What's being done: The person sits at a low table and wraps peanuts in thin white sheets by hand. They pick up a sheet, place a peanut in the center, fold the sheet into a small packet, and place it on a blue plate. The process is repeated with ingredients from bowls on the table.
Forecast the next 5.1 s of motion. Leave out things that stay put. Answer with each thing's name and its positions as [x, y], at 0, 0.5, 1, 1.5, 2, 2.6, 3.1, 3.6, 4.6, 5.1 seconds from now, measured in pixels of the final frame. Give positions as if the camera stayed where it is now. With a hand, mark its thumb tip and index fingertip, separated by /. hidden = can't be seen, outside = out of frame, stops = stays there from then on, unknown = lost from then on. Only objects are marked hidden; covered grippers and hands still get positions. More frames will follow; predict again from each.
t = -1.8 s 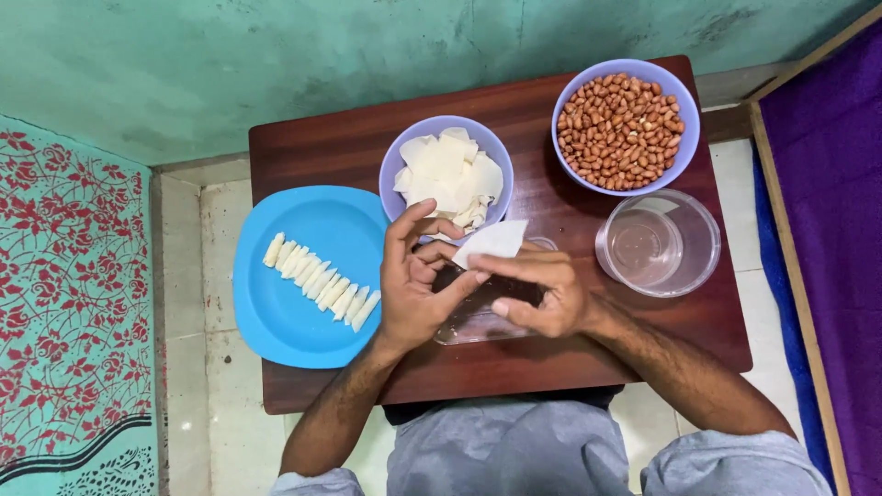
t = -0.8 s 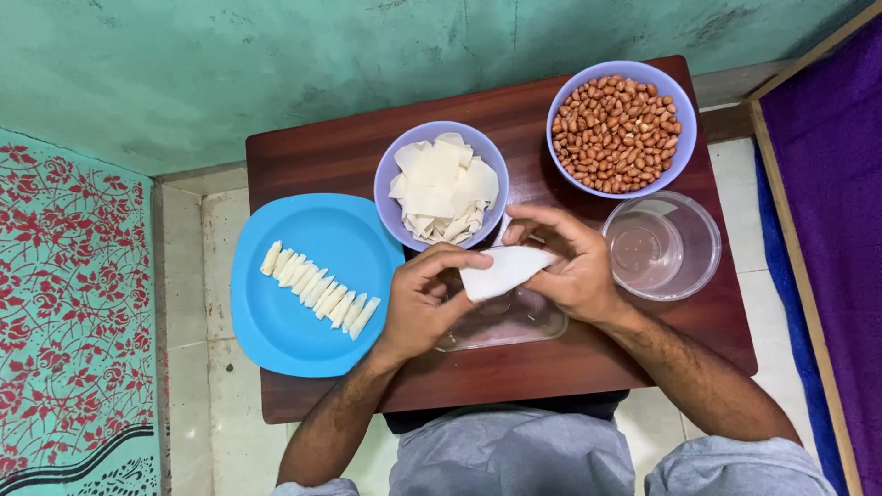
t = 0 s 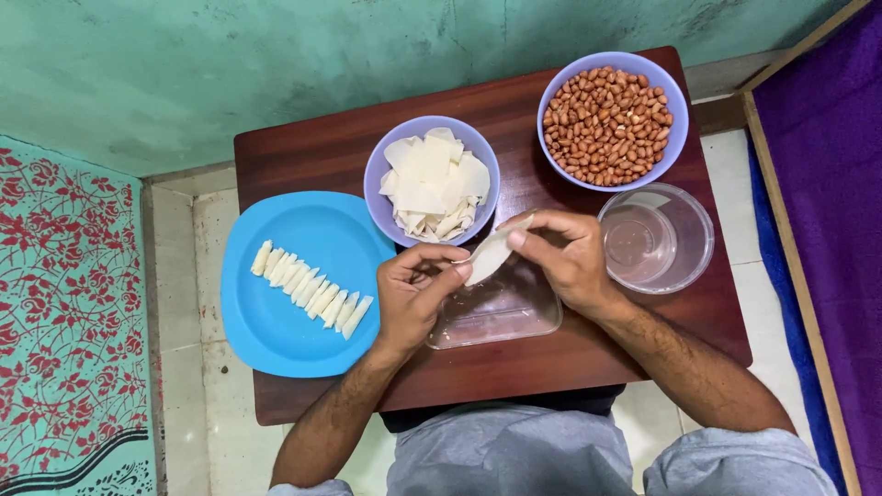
thin white wrapper sheet: [492, 254] [503, 251] [500, 258] [497, 259] [498, 266] [497, 267] [481, 287] [472, 248] [470, 260] [500, 284]
left hand: [469, 268]/[465, 252] [473, 265]/[468, 258] [478, 268]/[470, 259] [471, 267]/[464, 256] [474, 270]/[467, 260] [484, 284]/[467, 248] [465, 258]/[466, 253] [425, 248]/[422, 242] [438, 249]/[420, 237] [449, 271]/[433, 273]
right hand: [508, 234]/[501, 233] [483, 261]/[481, 255] [528, 219]/[525, 218] [534, 218]/[529, 210] [482, 270]/[480, 253] [500, 255]/[501, 260] [476, 285]/[476, 282] [498, 249]/[499, 246] [493, 268]/[479, 248] [511, 307]/[523, 315]

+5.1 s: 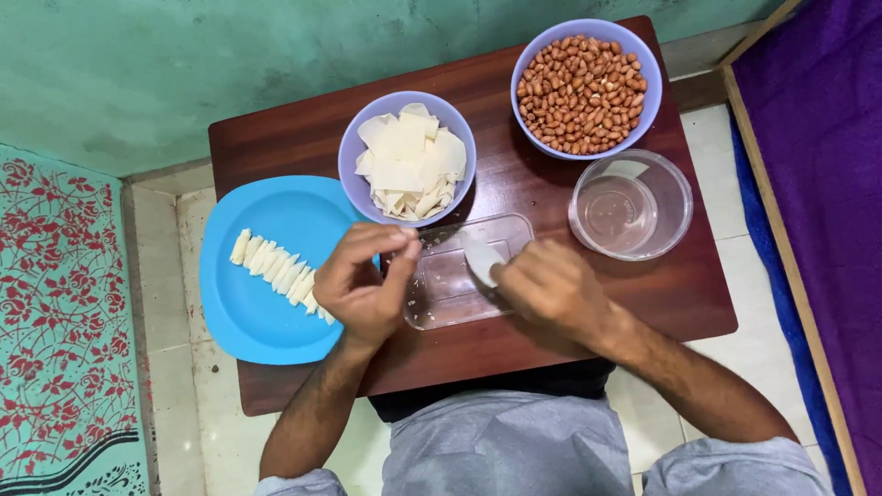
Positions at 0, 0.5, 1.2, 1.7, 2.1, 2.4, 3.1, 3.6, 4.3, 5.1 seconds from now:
thin white wrapper sheet: [482, 260] [476, 264] [474, 275] [479, 278] [473, 274] stops
left hand: [423, 240]/[406, 241] [478, 309]/[480, 295] [475, 304]/[472, 291] [492, 283]/[480, 277] [544, 147]/[542, 126] [567, 144]/[566, 129] [573, 137]/[573, 63] [558, 143]/[553, 89] [557, 114]/[561, 79] [541, 135]/[535, 126]
right hand: [491, 278]/[504, 287] [489, 300]/[490, 289] [507, 305]/[501, 296] [595, 130]/[587, 112] [595, 102]/[595, 95] [617, 109]/[621, 107] [602, 90]/[600, 92] [598, 85]/[586, 84] [609, 63]/[601, 66] [590, 112]/[569, 121]

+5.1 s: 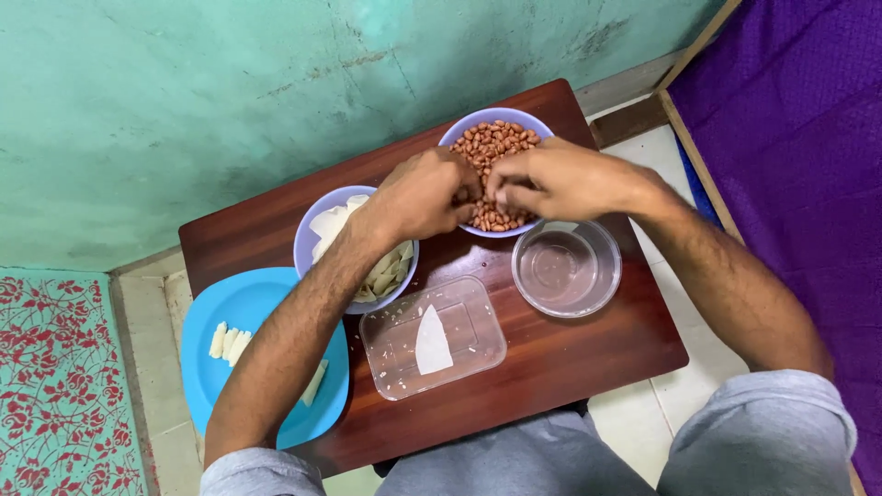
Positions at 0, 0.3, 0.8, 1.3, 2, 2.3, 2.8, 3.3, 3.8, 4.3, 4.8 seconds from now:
left hand: [471, 212]/[466, 203] [470, 211]/[467, 203] [477, 221]/[463, 197] [462, 194]/[450, 191] [427, 372]/[420, 373] [429, 371]/[425, 370] [432, 376]/[421, 369] [429, 373]/[425, 368] [429, 373]/[425, 367] [427, 367]/[423, 362] [426, 365]/[424, 363]
right hand: [503, 198]/[489, 203] [498, 180]/[488, 186] [490, 174]/[487, 172] [508, 163]/[501, 159] [494, 185]/[490, 180] [476, 226]/[464, 224] [439, 358]/[429, 353] [440, 359]/[432, 364] [442, 359]/[437, 352] [433, 361]/[432, 356] [438, 364]/[435, 359]

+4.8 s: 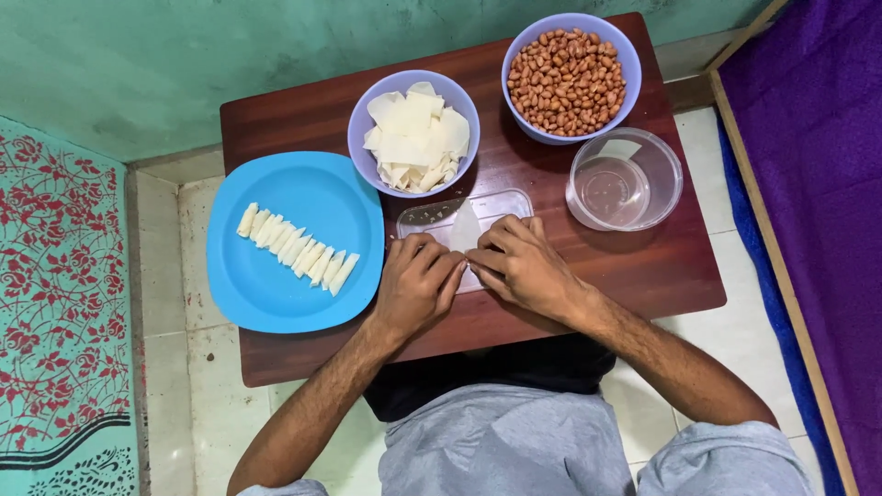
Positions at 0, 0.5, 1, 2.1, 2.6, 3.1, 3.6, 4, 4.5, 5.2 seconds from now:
left hand: [464, 262]/[461, 262] [467, 264]/[466, 257] [463, 259]/[463, 259] [465, 253]/[467, 246] [464, 254]/[459, 255] [463, 254]/[461, 250] [463, 250]/[461, 247] [461, 251]/[460, 243] [460, 245]/[461, 240] [457, 243]/[458, 236]
right hand: [474, 266]/[471, 263] [474, 259]/[478, 259] [476, 262]/[476, 256] [475, 253]/[479, 251] [474, 257]/[479, 256] [472, 252]/[477, 249] [473, 244]/[481, 245] [472, 244]/[480, 245] [472, 243]/[477, 241] [472, 235]/[477, 235]

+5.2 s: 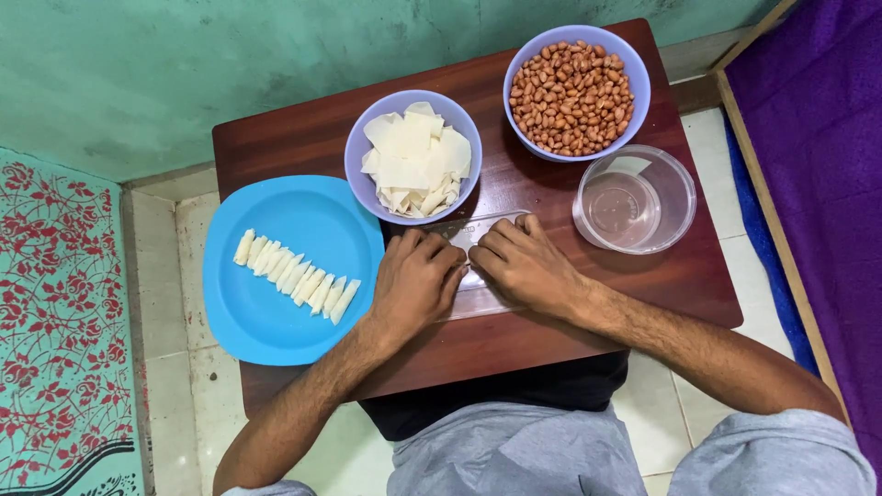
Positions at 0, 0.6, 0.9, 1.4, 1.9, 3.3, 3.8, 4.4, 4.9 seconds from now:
thin white wrapper sheet: [464, 251] [463, 252] [463, 251] [462, 250] [464, 248] [443, 253] [457, 258] [450, 252] [450, 250]
left hand: [461, 268]/[462, 261] [459, 260]/[455, 259] [459, 259]/[456, 259] [459, 260]/[456, 251] [458, 253]/[455, 247] [449, 257]/[446, 252] [463, 268]/[460, 261] [459, 262]/[454, 248] [455, 256]/[451, 243]
right hand: [477, 261]/[481, 261] [473, 256]/[479, 257] [471, 257]/[475, 254] [471, 253]/[474, 251] [471, 249]/[466, 245] [452, 253]/[445, 251] [460, 254]/[458, 254] [457, 248]/[456, 247] [454, 249]/[454, 244]

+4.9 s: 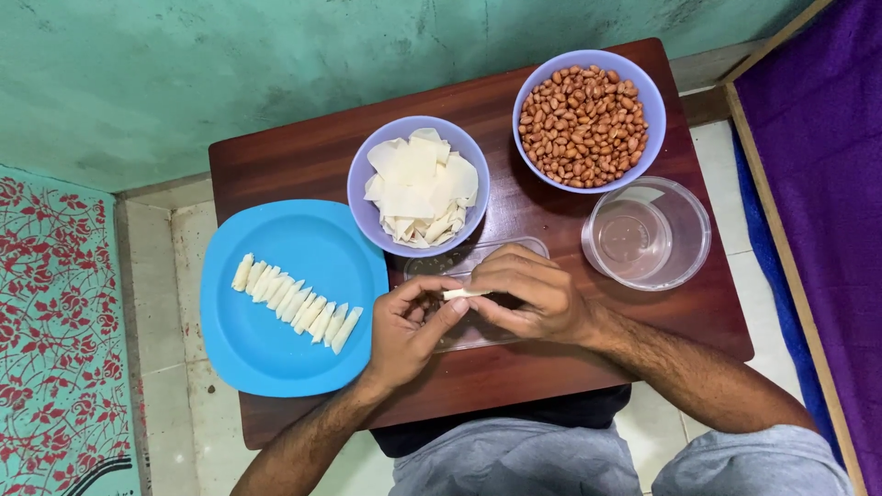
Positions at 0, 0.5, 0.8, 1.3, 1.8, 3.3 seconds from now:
left hand: [466, 298]/[461, 281] [470, 299]/[465, 283] [460, 294]/[454, 277] [454, 295]/[433, 265] [456, 300]/[435, 274] [463, 298]/[462, 295]
right hand: [466, 296]/[467, 291] [473, 298]/[468, 297] [463, 298]/[461, 293] [480, 313]/[469, 305] [471, 307]/[462, 290] [468, 295]/[468, 295]

